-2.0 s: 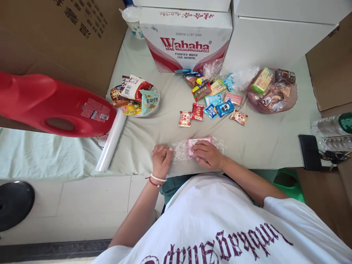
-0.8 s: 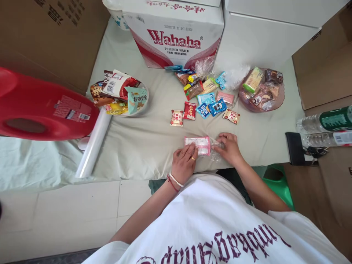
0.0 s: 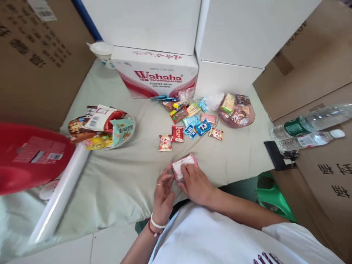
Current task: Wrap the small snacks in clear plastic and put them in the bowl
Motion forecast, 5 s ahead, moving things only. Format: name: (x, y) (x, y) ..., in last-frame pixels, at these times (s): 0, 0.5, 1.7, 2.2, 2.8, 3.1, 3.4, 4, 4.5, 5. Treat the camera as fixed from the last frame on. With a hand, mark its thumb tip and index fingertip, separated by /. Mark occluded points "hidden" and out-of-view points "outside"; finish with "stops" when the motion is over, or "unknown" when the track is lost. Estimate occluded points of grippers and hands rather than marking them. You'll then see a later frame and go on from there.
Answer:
pink snack packet in clear wrap: (184, 166) (181, 164) (246, 111) stops
clear plastic wrap sheet: (186, 95) (186, 95) (186, 95) (186, 95) (188, 83) (201, 141) (195, 163) (192, 165) (190, 162) (179, 167)
left hand: (176, 189)/(176, 175) (170, 182)/(164, 170) (152, 198)/(149, 193) (148, 197)/(151, 191) (142, 203)/(146, 198) (160, 168)/(170, 168) (181, 155)/(189, 158) (164, 166)/(163, 166) (168, 172)/(167, 171) (155, 170)/(141, 167)
right hand: (180, 182)/(180, 168) (182, 176)/(180, 169) (256, 99)/(252, 104) (230, 101)/(226, 100) (195, 86)/(194, 87) (200, 137)/(200, 135) (191, 161)/(192, 156) (202, 163)/(201, 159) (215, 140)/(210, 135) (192, 178)/(186, 177)

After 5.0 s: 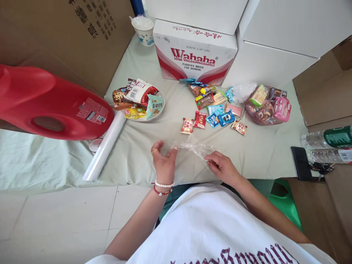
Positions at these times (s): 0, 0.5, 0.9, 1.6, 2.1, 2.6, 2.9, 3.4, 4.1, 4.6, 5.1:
clear plastic wrap sheet: (197, 150) (200, 153) (210, 150) (203, 157) (202, 149) (198, 155) (202, 158) (201, 155) (200, 152) (200, 157) (201, 156)
left hand: (176, 148)/(165, 143) (201, 154)/(198, 156) (196, 150)/(192, 155) (194, 143)/(199, 140) (187, 146)/(191, 148) (175, 147)/(166, 139) (195, 153)/(196, 151) (189, 150)/(190, 154) (192, 158)/(192, 146) (193, 163)/(191, 145) (195, 165)/(190, 144)
right hand: (208, 163)/(203, 161) (208, 157)/(209, 157) (213, 158)/(213, 158) (207, 154)/(205, 155) (210, 156)/(210, 157) (206, 168)/(200, 166) (209, 173)/(205, 173) (210, 149)/(208, 148) (217, 152)/(215, 153) (220, 167)/(222, 160) (228, 171)/(226, 169)

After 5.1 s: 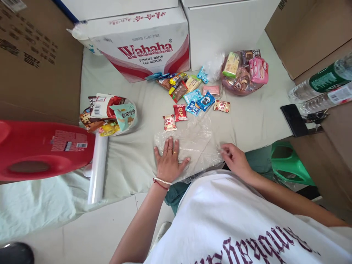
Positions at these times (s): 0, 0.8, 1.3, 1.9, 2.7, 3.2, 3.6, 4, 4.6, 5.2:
clear plastic wrap sheet: (193, 147) (196, 148) (196, 147) (197, 146) (194, 153) (193, 152) (196, 148) (196, 155) (194, 153) (190, 143)
brown snack packet: (166, 84) (166, 84) (166, 84) (165, 83) (184, 142) (193, 144) (230, 160) (191, 145) stops
left hand: (189, 157)/(178, 139) (181, 153)/(174, 138) (182, 153)/(175, 139) (183, 155)/(175, 139) (188, 159)/(172, 138) (188, 160)/(171, 138) (182, 152)/(172, 137) (182, 152)/(171, 137) (179, 183)/(183, 169) (164, 141)/(163, 140)
right hand: (221, 153)/(220, 151) (212, 144)/(207, 140) (180, 82)/(177, 80) (171, 82)/(173, 77) (191, 141)/(187, 145) (197, 148)/(189, 141) (234, 160)/(224, 157) (196, 148)/(187, 140) (222, 169)/(214, 164) (207, 122)/(204, 119)

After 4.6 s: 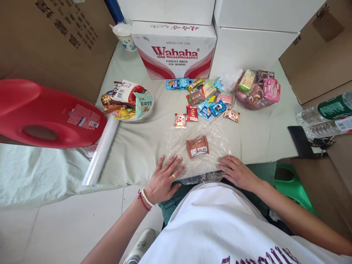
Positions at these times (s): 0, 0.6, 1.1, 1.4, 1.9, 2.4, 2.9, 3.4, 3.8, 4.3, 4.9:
clear plastic wrap sheet: (199, 154) (197, 143) (197, 143) (197, 141) (197, 145) (190, 146) (187, 151) (202, 148) (207, 148) (197, 142) (197, 139)
brown snack packet: (197, 147) (197, 147) (199, 147) (201, 146) (200, 148) (194, 150) (193, 151) (197, 150) (199, 147) (196, 142) (197, 139)
left hand: (178, 182)/(186, 168) (173, 137)/(171, 136) (191, 159)/(201, 144) (190, 155)/(198, 145) (189, 157)/(198, 146) (183, 146)/(183, 125) (173, 152)/(176, 156) (193, 153)/(195, 152) (201, 162)/(205, 153) (194, 169)/(199, 161) (172, 161)/(173, 155)
right hand: (224, 175)/(217, 169) (218, 125)/(214, 123) (201, 141)/(197, 141) (194, 134)/(195, 123) (196, 141)/(190, 140) (197, 151)/(187, 150) (201, 160)/(192, 155) (204, 161)/(193, 154) (220, 148)/(221, 141) (187, 151)/(186, 152) (192, 152)/(191, 146)

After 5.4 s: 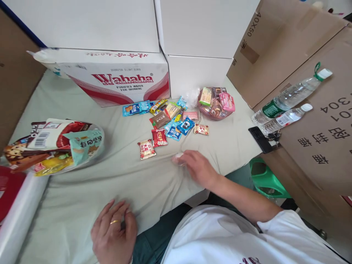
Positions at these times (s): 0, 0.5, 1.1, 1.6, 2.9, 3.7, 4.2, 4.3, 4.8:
clear plastic wrap sheet: (178, 158) (213, 96) hidden hidden (215, 98) stops
brown snack packet: (178, 158) (213, 96) hidden hidden (215, 98) stops
clear plastic wrap sheet: (191, 98) (191, 98) (182, 100) (189, 92) (196, 174) (196, 170) (198, 171) (196, 173) (182, 166)
left hand: (131, 210)/(133, 206) (130, 207)/(131, 198) (130, 208)/(130, 198) (129, 207)/(127, 204) (195, 177)/(188, 174) (171, 173)/(168, 174) (181, 169)/(180, 173) (179, 169)/(175, 173) (175, 171)/(170, 175)
right hand: (188, 162)/(177, 158) (214, 89)/(214, 91) (180, 93)/(183, 92) (195, 84)/(194, 91) (202, 164)/(199, 167) (208, 159)/(207, 163) (207, 161)/(205, 164) (207, 163)/(204, 166) (198, 172)/(197, 164)

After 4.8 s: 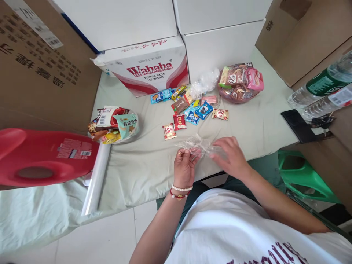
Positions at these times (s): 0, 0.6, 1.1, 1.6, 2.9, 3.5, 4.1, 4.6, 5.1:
clear plastic wrap sheet: (197, 147) (191, 151) (190, 151) (184, 154) (189, 153) (191, 150) (185, 152) (187, 154) (188, 155)
left hand: (190, 149)/(186, 153) (159, 147)/(167, 152) (182, 157)/(179, 158) (161, 162)/(155, 164) (179, 160)/(173, 146) (178, 159)/(172, 145) (168, 165)/(164, 169) (166, 169)/(163, 177) (169, 162)/(159, 155)
right hand: (211, 152)/(211, 146) (208, 137)/(210, 142) (208, 133)/(209, 138) (205, 138)/(206, 142) (188, 137)/(192, 130) (199, 128)/(204, 124) (203, 153)/(207, 151) (209, 146)/(209, 149) (209, 146)/(209, 149)

